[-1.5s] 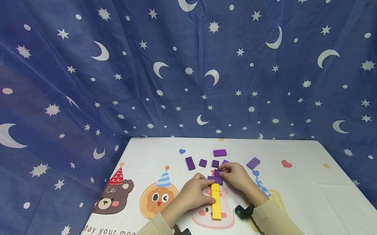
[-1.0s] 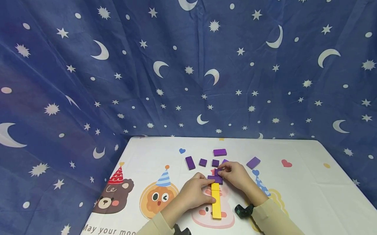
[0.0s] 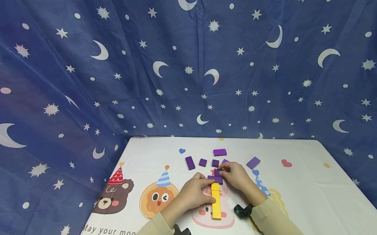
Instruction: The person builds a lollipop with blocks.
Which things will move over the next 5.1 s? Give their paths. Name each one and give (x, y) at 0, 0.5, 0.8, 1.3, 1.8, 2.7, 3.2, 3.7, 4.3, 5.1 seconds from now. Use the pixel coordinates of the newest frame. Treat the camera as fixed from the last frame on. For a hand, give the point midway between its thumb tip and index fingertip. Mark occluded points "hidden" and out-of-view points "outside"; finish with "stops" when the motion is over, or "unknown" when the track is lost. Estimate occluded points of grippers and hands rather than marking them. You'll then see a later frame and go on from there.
left hand: (215, 190) (215, 191) (215, 190) (214, 188) (210, 183) (199, 166) (199, 161) (200, 159) (202, 162) (203, 166)

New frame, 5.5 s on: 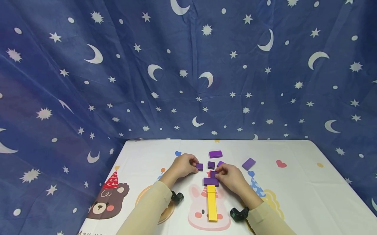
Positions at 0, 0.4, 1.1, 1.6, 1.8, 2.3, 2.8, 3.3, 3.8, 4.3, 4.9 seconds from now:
small purple square block: (200, 167) (200, 166) (204, 172) (204, 173) stops
left hand: (198, 168) (198, 167) (201, 173) stops

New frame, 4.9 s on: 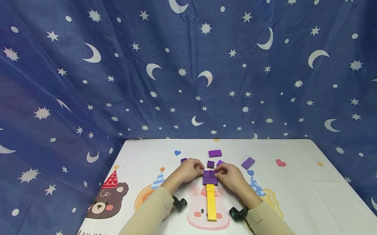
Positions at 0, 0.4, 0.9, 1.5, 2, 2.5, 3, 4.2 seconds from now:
left hand: (203, 171) (200, 169) (194, 167) (187, 166) (184, 164) (184, 165) (184, 165) (191, 166)

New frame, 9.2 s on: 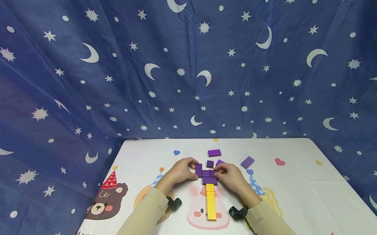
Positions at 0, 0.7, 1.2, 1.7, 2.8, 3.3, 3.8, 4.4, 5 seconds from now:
right hand: (214, 172) (214, 172) (214, 172) (214, 172) (219, 167) (224, 166) (232, 163) (246, 161) (252, 161)

